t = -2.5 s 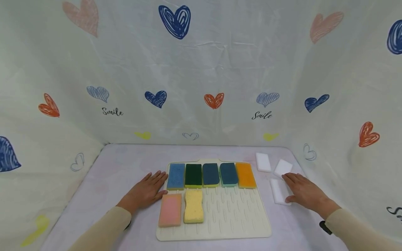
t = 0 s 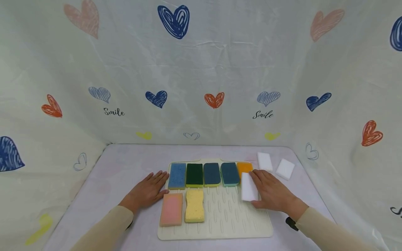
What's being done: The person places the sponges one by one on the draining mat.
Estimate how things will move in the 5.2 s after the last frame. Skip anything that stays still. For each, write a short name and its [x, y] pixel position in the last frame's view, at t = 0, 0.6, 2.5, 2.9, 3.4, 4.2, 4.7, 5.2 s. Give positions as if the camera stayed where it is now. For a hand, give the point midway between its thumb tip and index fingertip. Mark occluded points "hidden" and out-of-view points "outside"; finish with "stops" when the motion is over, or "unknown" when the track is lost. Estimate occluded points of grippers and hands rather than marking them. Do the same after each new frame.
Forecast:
white rectangular sponge: [250, 187] [225, 199] [214, 207] stops
right hand: [250, 190] [223, 201] [212, 208] [212, 208] [212, 208] [221, 191] [266, 157] [270, 160]

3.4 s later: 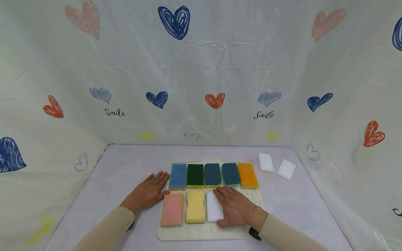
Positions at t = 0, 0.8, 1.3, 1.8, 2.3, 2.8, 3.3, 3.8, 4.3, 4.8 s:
white rectangular sponge: [266, 162] [266, 162] [266, 162] [266, 162] [266, 162] [265, 162] [266, 161] [265, 160] [262, 156] [256, 159]
right hand: [213, 208] [222, 192] [267, 157] [271, 160] [270, 163] [269, 163] [269, 165] [267, 163] [264, 160] [257, 162]

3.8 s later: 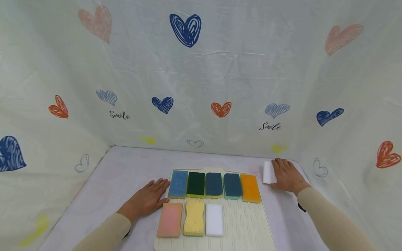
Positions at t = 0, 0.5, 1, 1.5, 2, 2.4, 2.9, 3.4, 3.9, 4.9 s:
white rectangular sponge: [270, 172] [267, 168] [262, 171] [257, 177] [253, 188] [248, 199] [241, 212] [238, 219] [235, 219] [234, 218]
right hand: [272, 175] [268, 171] [261, 174] [256, 180] [253, 190] [248, 200] [241, 215] [236, 221] [233, 222] [232, 221]

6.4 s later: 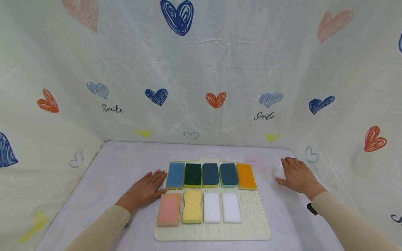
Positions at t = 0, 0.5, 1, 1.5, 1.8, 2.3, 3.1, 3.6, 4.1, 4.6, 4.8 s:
white rectangular sponge: [281, 171] [281, 171] [284, 170] [283, 170] [284, 169] [283, 169] [273, 168] [263, 174] [258, 187] [253, 204] [252, 207]
right hand: [280, 172] [291, 173] [290, 173] [290, 174] [290, 176] [288, 175] [277, 171] [265, 176] [259, 190] [253, 205] [251, 208]

